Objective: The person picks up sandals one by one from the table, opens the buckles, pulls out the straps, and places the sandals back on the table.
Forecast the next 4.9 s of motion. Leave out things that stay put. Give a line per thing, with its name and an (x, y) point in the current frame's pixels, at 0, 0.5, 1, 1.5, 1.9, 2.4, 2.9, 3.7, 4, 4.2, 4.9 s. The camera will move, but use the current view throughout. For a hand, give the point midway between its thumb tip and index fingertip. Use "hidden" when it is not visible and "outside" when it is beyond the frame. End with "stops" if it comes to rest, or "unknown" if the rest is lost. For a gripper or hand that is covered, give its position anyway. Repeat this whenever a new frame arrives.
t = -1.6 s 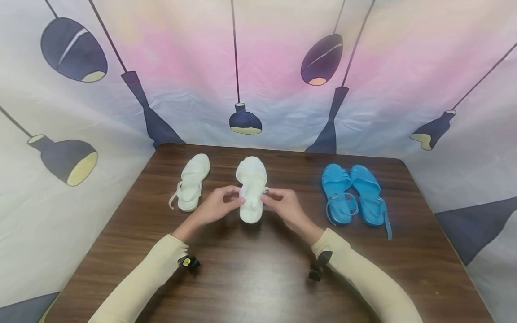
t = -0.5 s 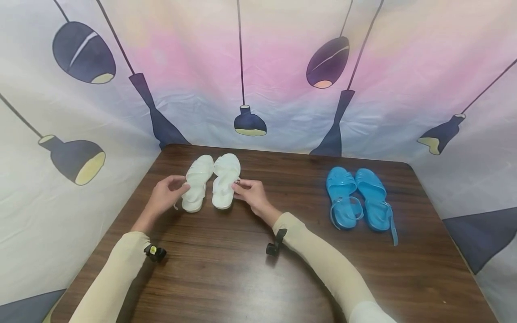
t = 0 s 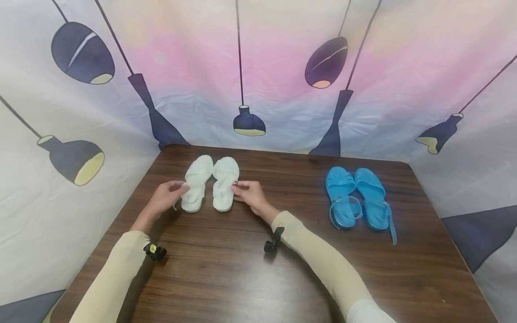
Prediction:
white sandal: (195, 183) (195, 183) (196, 184) (191, 178) (195, 166) (219, 169) (244, 178) (274, 203) (279, 211) (282, 214) (283, 217)
left hand: (179, 185) (179, 185) (176, 184) (169, 176) (173, 168) (198, 173) (224, 185) (257, 207) (263, 213) (266, 216) (263, 223)
right hand: (225, 187) (223, 189) (226, 183) (225, 176) (217, 171) (220, 170) (243, 183) (274, 209) (280, 215) (282, 218) (284, 222)

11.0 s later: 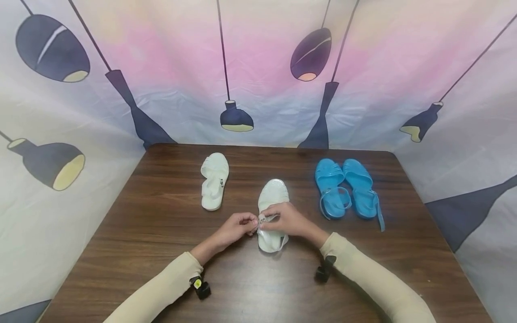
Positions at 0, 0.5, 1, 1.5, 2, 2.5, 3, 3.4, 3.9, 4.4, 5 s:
left hand: (252, 226) (251, 228) (251, 227) (251, 228) (249, 227) (251, 228) (251, 226) (251, 225) (256, 216) (244, 219) (250, 220)

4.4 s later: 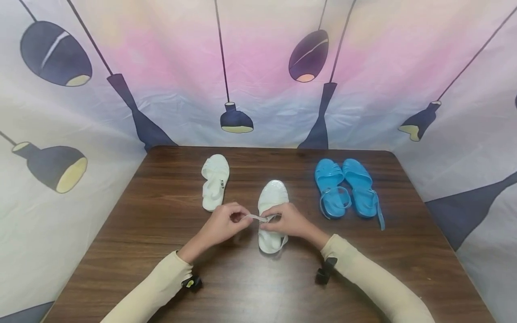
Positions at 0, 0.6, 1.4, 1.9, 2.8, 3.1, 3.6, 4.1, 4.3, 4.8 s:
left hand: (245, 219) (251, 221) (260, 223) stops
right hand: (254, 224) (259, 215) (263, 220) (266, 217) (259, 215) (260, 218) (265, 214) (265, 216) (264, 215) (258, 219)

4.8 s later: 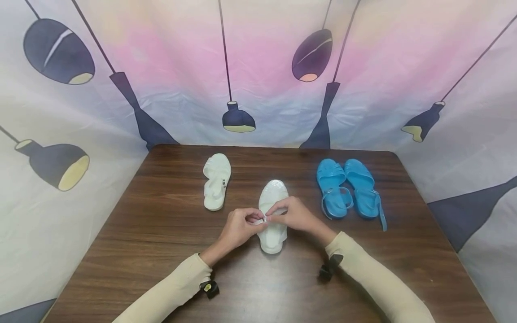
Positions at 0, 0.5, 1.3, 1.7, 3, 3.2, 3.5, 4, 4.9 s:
white sandal: (273, 216) (273, 217) (272, 217) (272, 217) (272, 217) (273, 217) (272, 217) (273, 218) (269, 206)
right hand: (260, 218) (263, 218) (273, 209) (277, 203) (279, 203) (281, 214) (279, 225) (274, 229) (270, 218)

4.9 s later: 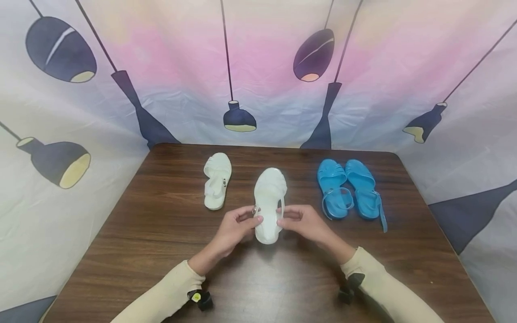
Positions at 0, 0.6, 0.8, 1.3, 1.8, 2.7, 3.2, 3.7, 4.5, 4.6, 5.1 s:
white sandal: (269, 205) (247, 184) (236, 181) (203, 172) (187, 174) (187, 181) stops
left hand: (254, 214) (228, 190) (216, 185) (185, 181) (167, 184) (169, 184) (170, 185) (169, 182) (214, 177) (227, 178) (278, 181)
right hand: (270, 217) (249, 194) (241, 190) (225, 185) (215, 185) (212, 187) (213, 186) (218, 185) (256, 176) (266, 177) (316, 177)

